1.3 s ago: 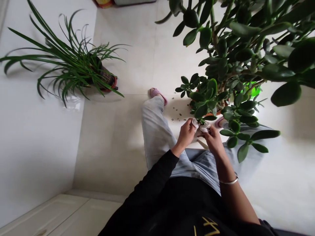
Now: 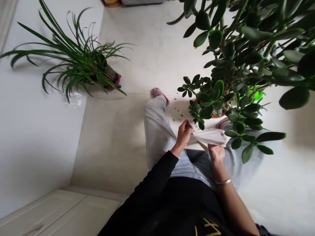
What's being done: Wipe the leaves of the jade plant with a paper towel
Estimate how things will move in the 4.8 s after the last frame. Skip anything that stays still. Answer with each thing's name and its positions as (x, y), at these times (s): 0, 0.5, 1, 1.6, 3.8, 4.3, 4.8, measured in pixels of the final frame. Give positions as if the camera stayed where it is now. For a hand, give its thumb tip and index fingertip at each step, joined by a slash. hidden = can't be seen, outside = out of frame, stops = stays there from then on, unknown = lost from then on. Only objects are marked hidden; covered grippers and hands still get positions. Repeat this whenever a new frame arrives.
white paper towel: (209, 136) (209, 134) (197, 127) (199, 126) (204, 130) (203, 118) (204, 119)
left hand: (194, 123)/(193, 124) (195, 124)/(194, 125) (195, 126)/(196, 125) (197, 125)/(197, 127) (185, 131)/(187, 125) (195, 118)/(196, 113) (196, 118)/(199, 113)

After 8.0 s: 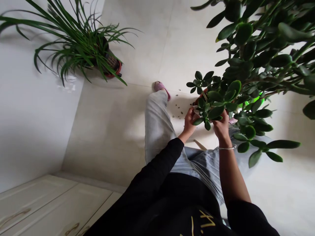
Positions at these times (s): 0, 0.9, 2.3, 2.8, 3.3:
left hand: (201, 112)/(199, 109) (197, 111)/(194, 113) (206, 106)/(204, 106) (204, 109)/(203, 105) (199, 110)/(201, 108)
right hand: (208, 116)/(214, 110) (218, 112)/(222, 110) unknown

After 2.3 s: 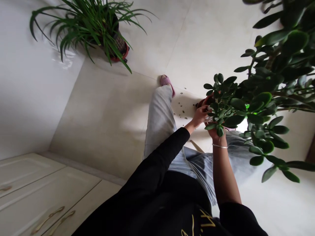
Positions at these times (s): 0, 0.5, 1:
left hand: (214, 110)/(212, 110) (212, 113)/(212, 109) (206, 113)/(209, 112)

